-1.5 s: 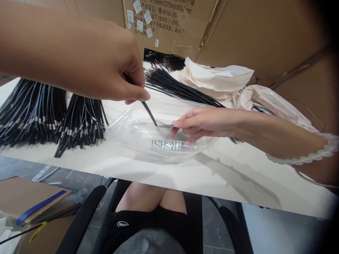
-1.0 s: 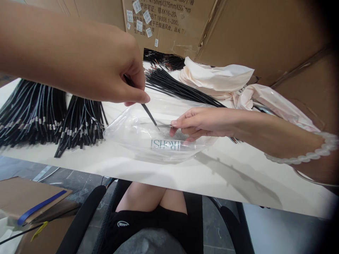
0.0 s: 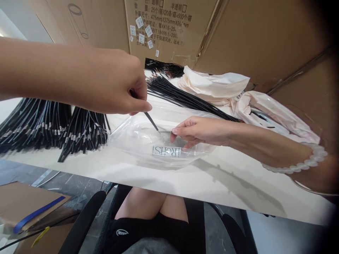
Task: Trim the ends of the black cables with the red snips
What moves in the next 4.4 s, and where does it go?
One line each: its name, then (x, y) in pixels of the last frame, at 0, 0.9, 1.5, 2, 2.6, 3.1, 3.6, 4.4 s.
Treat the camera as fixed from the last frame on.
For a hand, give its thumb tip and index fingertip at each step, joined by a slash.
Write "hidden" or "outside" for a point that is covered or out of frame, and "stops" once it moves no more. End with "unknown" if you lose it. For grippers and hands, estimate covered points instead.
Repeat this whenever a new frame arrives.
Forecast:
red thread snips: (171, 132) (166, 131) (167, 132) (178, 126) (237, 72) (194, 92) (188, 100) (175, 135)
black cable with stripped end: (148, 116) (145, 113) (144, 114) (137, 112) (121, 120) (130, 125) (138, 130) (155, 114)
left hand: (150, 108)/(128, 109) (148, 104)/(127, 100) (145, 105)/(125, 102) (133, 107)/(106, 115) (101, 128)/(103, 130) unknown
right hand: (170, 135)/(173, 144) (165, 131)/(190, 136) (166, 131)/(171, 141) (177, 127)/(178, 137) (242, 63)/(212, 95) (186, 101)/(179, 103) (196, 107)/(190, 106) (198, 120)/(182, 130)

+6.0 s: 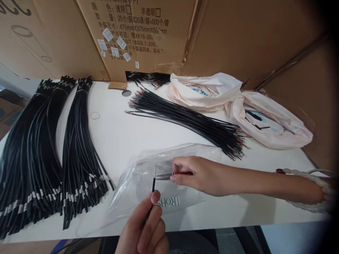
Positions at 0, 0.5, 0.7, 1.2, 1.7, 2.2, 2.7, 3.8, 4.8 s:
red thread snips: (174, 175) (171, 172) (170, 173) (167, 172) (168, 173) (170, 166) (169, 168) (168, 165) (166, 172)
black cable with stripped end: (153, 189) (155, 183) (155, 182) (155, 180) (157, 181) (157, 182) (160, 186) (155, 184) (150, 184)
left hand: (158, 196)/(159, 200) (158, 192)/(161, 194) (161, 190)/(159, 194) (159, 189)/(153, 191) (159, 189)/(159, 191) (161, 189)/(157, 204) (164, 188)/(172, 185) (161, 187)/(168, 181) (154, 192)/(157, 192)
right hand: (170, 179)/(179, 180) (168, 175)/(177, 177) (168, 180)/(176, 176) (166, 178)/(175, 178) (166, 180)/(174, 176) (168, 172)/(177, 169) (167, 174)/(176, 172) (166, 169)/(176, 169) (164, 177)/(174, 177)

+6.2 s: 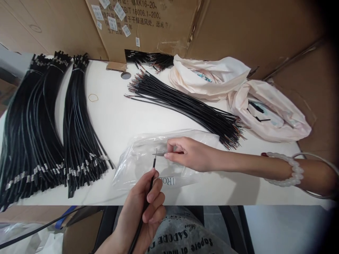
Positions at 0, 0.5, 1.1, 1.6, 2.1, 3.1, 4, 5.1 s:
black cable with stripped end: (154, 167) (152, 183) (149, 202) (140, 184) (140, 175) (144, 174) (143, 175) (138, 173)
left hand: (152, 172)/(157, 179) (147, 186)/(155, 199) (141, 209)/(148, 229) (136, 191)/(137, 214) (140, 182)/(130, 203) (147, 179)/(145, 203) (145, 181)/(143, 204) (139, 183)/(123, 203)
right hand: (165, 156)/(174, 157) (157, 158)/(160, 156) (152, 155)/(160, 162) (161, 162)/(168, 157) (157, 157)/(165, 159) (159, 156)/(169, 157) (160, 154)/(169, 153) (162, 152)/(171, 154)

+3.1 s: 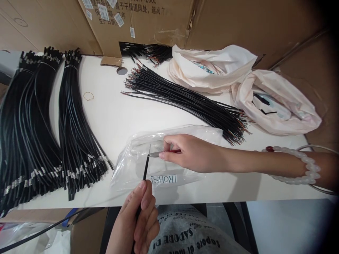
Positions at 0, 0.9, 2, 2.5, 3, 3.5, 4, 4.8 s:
red thread snips: (163, 153) (163, 150) (165, 150) (169, 151) (166, 153) (166, 152) (172, 152) (165, 156)
black cable with stripped end: (145, 176) (143, 178) (138, 175) (147, 179) (147, 179) (148, 180) (142, 180) (145, 181)
left hand: (148, 182)/(147, 207) (145, 184)/(144, 209) (139, 186)/(122, 210) (145, 189)/(137, 208) (145, 189)/(139, 207) (147, 189)/(143, 207) (143, 190)/(130, 209) (144, 190)/(136, 209)
right hand: (159, 156)/(170, 157) (161, 155)/(171, 153) (163, 152)/(172, 153) (167, 156)/(176, 155) (163, 156)/(172, 156) (164, 155)/(175, 155) (168, 155)/(179, 154) (163, 161)/(175, 159)

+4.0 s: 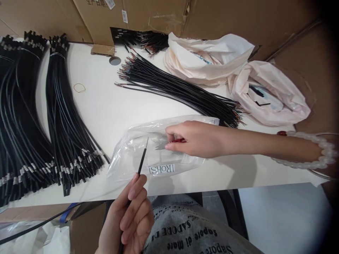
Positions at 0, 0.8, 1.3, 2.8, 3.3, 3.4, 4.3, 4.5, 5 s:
red thread snips: (169, 143) (162, 146) (163, 138) (161, 151) (157, 151) (157, 151) (167, 149) (167, 149) (164, 150)
black cable with stripped end: (139, 171) (143, 172) (136, 172) (130, 168) (136, 170) (136, 170) (144, 172) (144, 172) (138, 174)
left hand: (140, 180)/(128, 199) (141, 181)/(134, 198) (139, 182)/(121, 202) (122, 182)/(107, 212) (134, 175)/(128, 211) (134, 177)/(128, 213) (139, 180)/(124, 209) (137, 181)/(125, 207) (127, 193)/(138, 218)
right hand: (165, 145)/(177, 144) (160, 151)/(172, 149) (158, 143)/(169, 143) (157, 157)/(169, 157) (154, 157)/(166, 157) (154, 157)/(165, 157) (164, 152)/(177, 153) (164, 152)/(176, 154) (162, 154)/(174, 155)

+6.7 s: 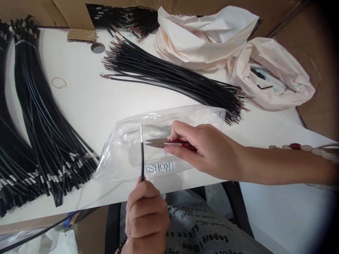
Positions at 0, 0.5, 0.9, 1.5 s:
left hand: (136, 181)/(127, 211) (137, 189)/(140, 212) (135, 190)/(128, 210) (140, 178)/(129, 210)

